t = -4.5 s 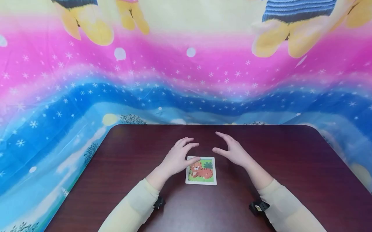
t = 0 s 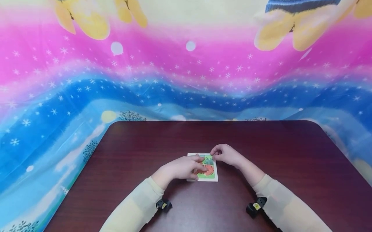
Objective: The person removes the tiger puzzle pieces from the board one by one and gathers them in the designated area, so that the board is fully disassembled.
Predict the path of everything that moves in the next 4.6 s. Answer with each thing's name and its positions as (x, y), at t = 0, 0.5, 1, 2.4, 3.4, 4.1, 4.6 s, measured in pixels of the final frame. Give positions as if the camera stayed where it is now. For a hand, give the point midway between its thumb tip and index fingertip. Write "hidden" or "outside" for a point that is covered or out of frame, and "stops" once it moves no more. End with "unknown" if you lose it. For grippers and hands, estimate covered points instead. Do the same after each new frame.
green corner puzzle piece: (209, 160) (209, 159) (209, 158) (223, 138) (225, 142) stops
right hand: (214, 158) (213, 157) (213, 155) (226, 135) (229, 140) stops

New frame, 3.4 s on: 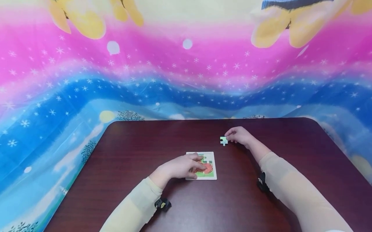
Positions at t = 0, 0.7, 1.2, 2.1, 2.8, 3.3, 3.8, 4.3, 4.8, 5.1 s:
right hand: (228, 138) (227, 138) (227, 137) (224, 136) (218, 143) (214, 150) (212, 153) (213, 154) stops

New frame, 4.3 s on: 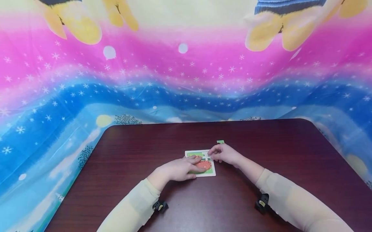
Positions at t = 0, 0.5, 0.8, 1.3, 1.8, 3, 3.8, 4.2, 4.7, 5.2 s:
orange edge puzzle piece: (208, 163) (208, 163) (208, 163) (207, 163) (207, 163) (206, 162) (206, 161) (208, 154) (214, 143) (223, 138)
right hand: (211, 157) (211, 158) (211, 159) (211, 160) (211, 160) (210, 159) (210, 156) (212, 149) (219, 139) (229, 135)

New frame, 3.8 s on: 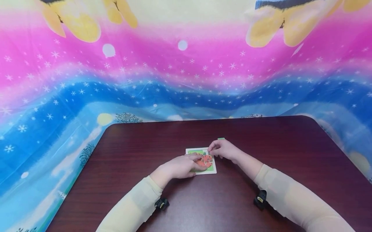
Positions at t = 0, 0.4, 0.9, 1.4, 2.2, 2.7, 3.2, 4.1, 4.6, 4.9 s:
orange edge puzzle piece: (207, 159) (208, 152) (215, 140) (224, 136) (233, 137) stops
right hand: (211, 153) (212, 147) (220, 137) (230, 133) (237, 134) (238, 136) (237, 136) (236, 133) (233, 131) (230, 133)

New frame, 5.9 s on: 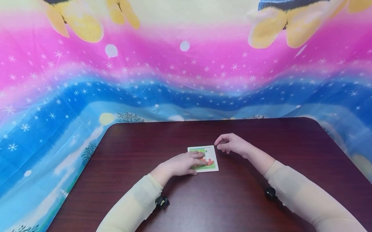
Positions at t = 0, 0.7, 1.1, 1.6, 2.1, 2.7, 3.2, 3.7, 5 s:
right hand: (219, 147) (214, 155) (214, 157) stops

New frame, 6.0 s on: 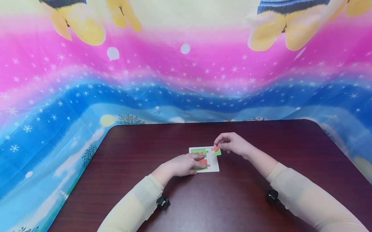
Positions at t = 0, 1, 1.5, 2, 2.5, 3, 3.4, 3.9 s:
orange and green corner puzzle piece: (217, 150) (236, 137) (244, 138) (248, 141) stops
right hand: (218, 146) (239, 133) (247, 134) (251, 137) (250, 137) (249, 137) (250, 136) (248, 134)

